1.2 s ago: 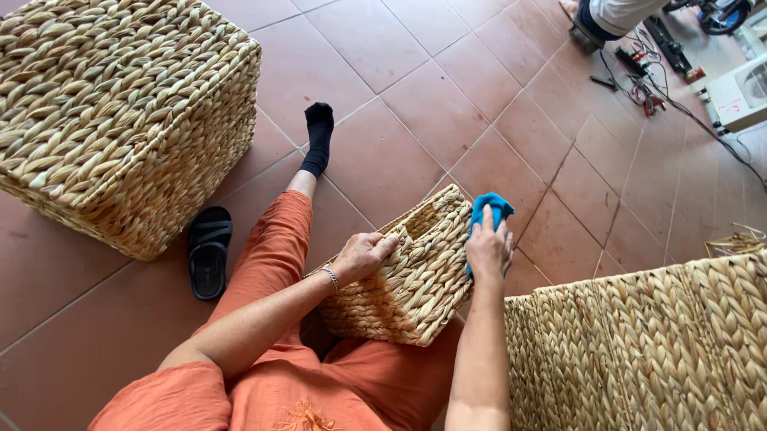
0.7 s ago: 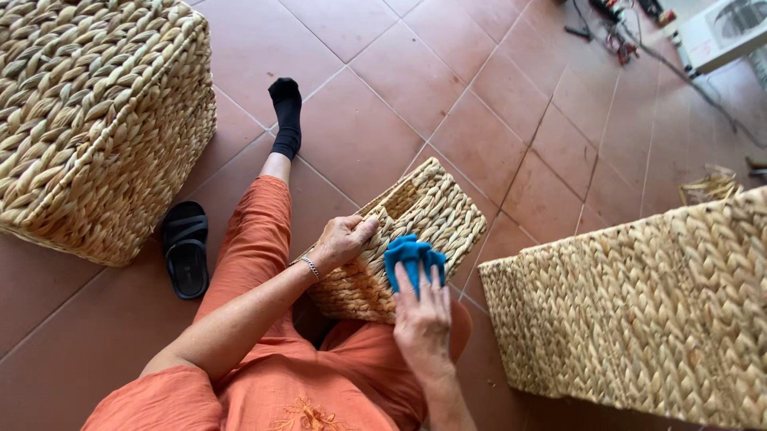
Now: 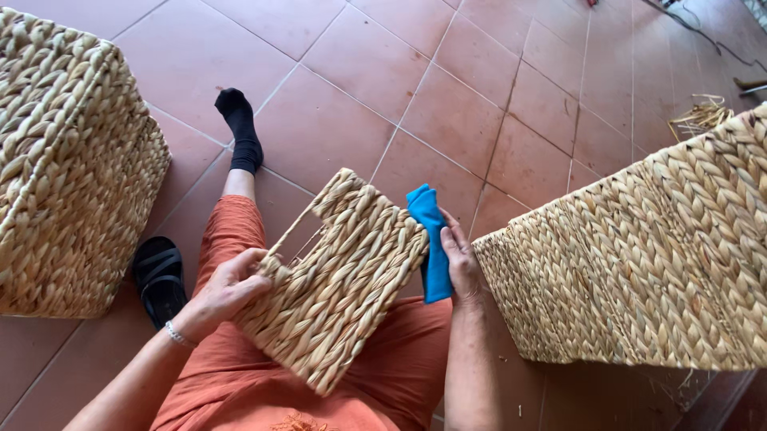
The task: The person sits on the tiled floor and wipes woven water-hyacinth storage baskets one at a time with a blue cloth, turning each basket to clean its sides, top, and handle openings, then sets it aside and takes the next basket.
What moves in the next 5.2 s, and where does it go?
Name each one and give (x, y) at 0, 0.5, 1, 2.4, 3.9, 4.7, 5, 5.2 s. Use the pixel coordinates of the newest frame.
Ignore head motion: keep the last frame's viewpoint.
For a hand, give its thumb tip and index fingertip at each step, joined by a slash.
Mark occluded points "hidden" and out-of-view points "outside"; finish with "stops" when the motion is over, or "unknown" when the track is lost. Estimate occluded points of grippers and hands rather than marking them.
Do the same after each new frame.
small woven water-hyacinth basket: (333, 281) (381, 239) (371, 236) (357, 254) (361, 251) (361, 253) (362, 251) (368, 249)
blue cloth: (430, 239) (456, 249) (356, 273) (430, 199) (427, 225) (397, 214) (385, 202) (300, 269)
left hand: (270, 279)/(278, 269) (307, 235)/(310, 248) (274, 254)/(283, 251) (268, 246)/(271, 265) (270, 242)/(270, 262) (265, 248)/(264, 269) (267, 245)/(268, 266) (262, 244)/(271, 266)
right hand: (446, 227)/(437, 209) (462, 258)/(472, 231) (350, 297)/(352, 275) (413, 211)/(421, 190) (410, 238)/(419, 215) (383, 231)/(386, 207) (370, 216)/(375, 192) (293, 293)/(275, 270)

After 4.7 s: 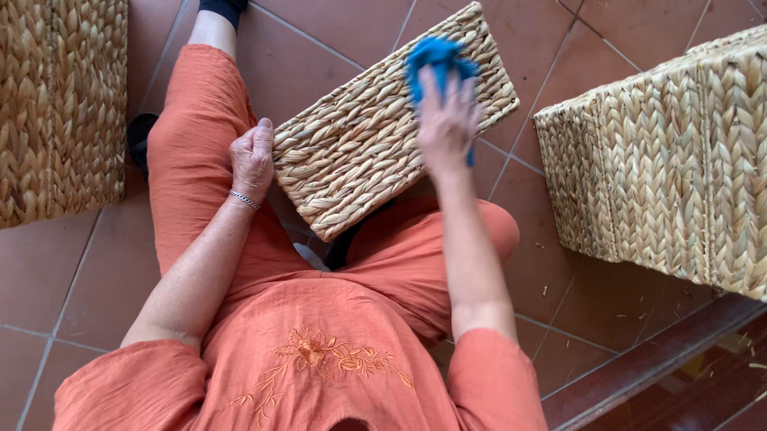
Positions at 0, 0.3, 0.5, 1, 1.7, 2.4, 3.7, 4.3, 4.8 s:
small woven water-hyacinth basket: (389, 126) (391, 123) (398, 120) (394, 127) (408, 154) (410, 159) (416, 154) (412, 146) (396, 119)
blue cloth: (441, 72) (424, 53) (309, 156) (489, 88) (461, 149) (532, 106) (529, 186) (547, 186) (444, 131)
left hand: (266, 120)/(271, 146) (268, 117)/(275, 143) (262, 116)/(278, 143) (279, 118)/(284, 144) (361, 186)/(337, 193) (361, 199)/(346, 205) (373, 246)/(365, 226) (372, 241)/(365, 224) (320, 136)/(308, 143)
right hand: (418, 97)/(426, 60) (401, 76)/(409, 35) (303, 184)/(276, 158) (459, 116)/(473, 84) (430, 180)/(445, 151) (504, 123)/(533, 95) (526, 184)/(550, 170) (550, 180)/(572, 167) (424, 162)/(436, 134)

